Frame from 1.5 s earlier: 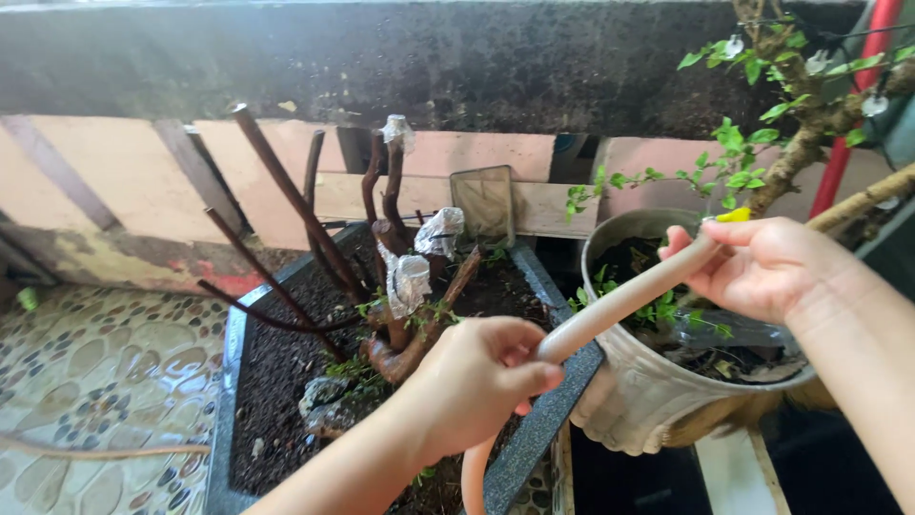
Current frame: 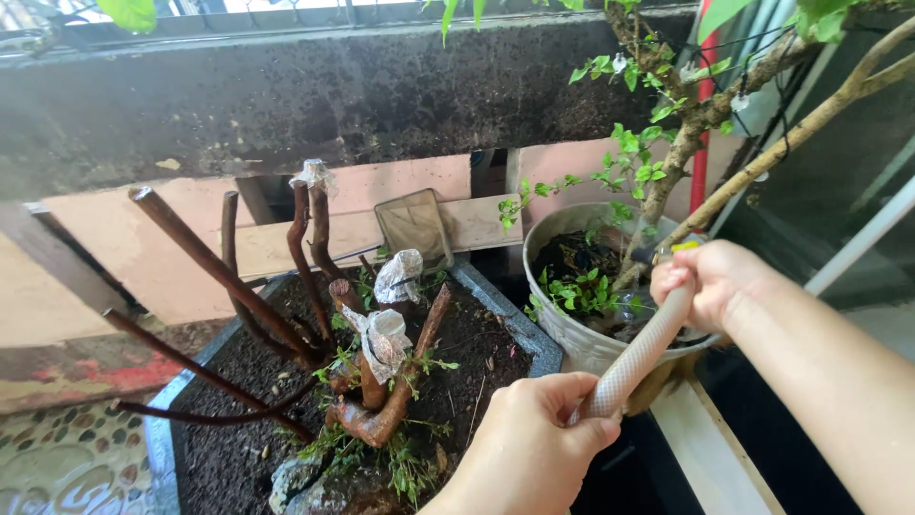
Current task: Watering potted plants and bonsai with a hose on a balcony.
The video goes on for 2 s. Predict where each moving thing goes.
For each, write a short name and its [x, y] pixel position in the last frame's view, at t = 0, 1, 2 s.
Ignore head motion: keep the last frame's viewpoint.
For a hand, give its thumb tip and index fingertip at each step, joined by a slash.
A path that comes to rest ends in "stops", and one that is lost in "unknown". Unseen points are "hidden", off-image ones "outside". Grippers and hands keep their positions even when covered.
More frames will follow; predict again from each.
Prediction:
beige garden hose with yellow nozzle: [640, 351] [672, 375] [661, 372]
left hand: [613, 430]/[606, 399] [683, 464]/[664, 438] [720, 437]/[696, 414]
right hand: [672, 250]/[676, 259] [681, 278]/[692, 289] [622, 285]/[625, 295]

